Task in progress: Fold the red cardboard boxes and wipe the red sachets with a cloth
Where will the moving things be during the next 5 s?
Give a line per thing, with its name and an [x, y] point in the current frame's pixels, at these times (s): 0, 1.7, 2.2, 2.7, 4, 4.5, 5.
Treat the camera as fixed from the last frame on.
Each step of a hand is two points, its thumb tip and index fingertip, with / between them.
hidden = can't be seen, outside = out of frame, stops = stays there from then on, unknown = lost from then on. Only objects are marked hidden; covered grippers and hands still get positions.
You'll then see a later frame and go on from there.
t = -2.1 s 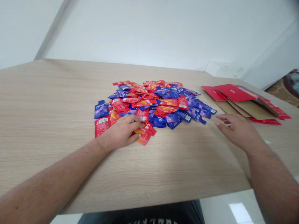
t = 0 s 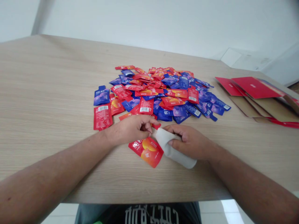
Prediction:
red sachet with orange fruit print: [148, 151] [122, 104] [122, 104] [122, 104] hidden hidden hidden
white cloth: [174, 148] [249, 142] [249, 142] [249, 142] [249, 142] [249, 142] hidden
red cardboard box: [264, 93] hidden [294, 86] outside [146, 168] [150, 177] [157, 164]

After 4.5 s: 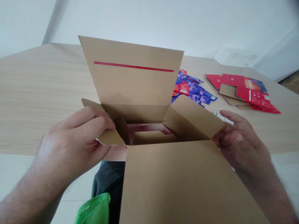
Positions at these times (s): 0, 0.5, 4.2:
red cardboard box: [149, 134] [154, 129] [159, 131]
left hand: [111, 134]/[113, 131] [118, 139]/[122, 141] [118, 134]/[117, 137]
right hand: [236, 134]/[222, 113] [212, 116]/[202, 109] [135, 133]/[131, 129]

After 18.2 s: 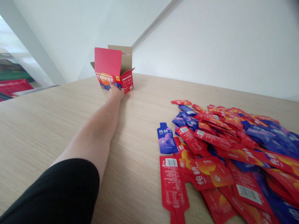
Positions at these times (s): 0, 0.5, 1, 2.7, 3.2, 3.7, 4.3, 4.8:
left hand: [124, 90]/[109, 82] [125, 98]/[120, 95] [182, 142]/[179, 135] unknown

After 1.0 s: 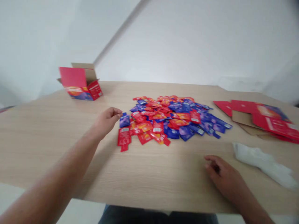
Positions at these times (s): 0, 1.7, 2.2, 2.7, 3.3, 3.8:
red cardboard box: [264, 118] [261, 114] [275, 102] outside [246, 116] [176, 142]
right hand: [208, 167]/[206, 162] [269, 127]/[289, 125] unknown

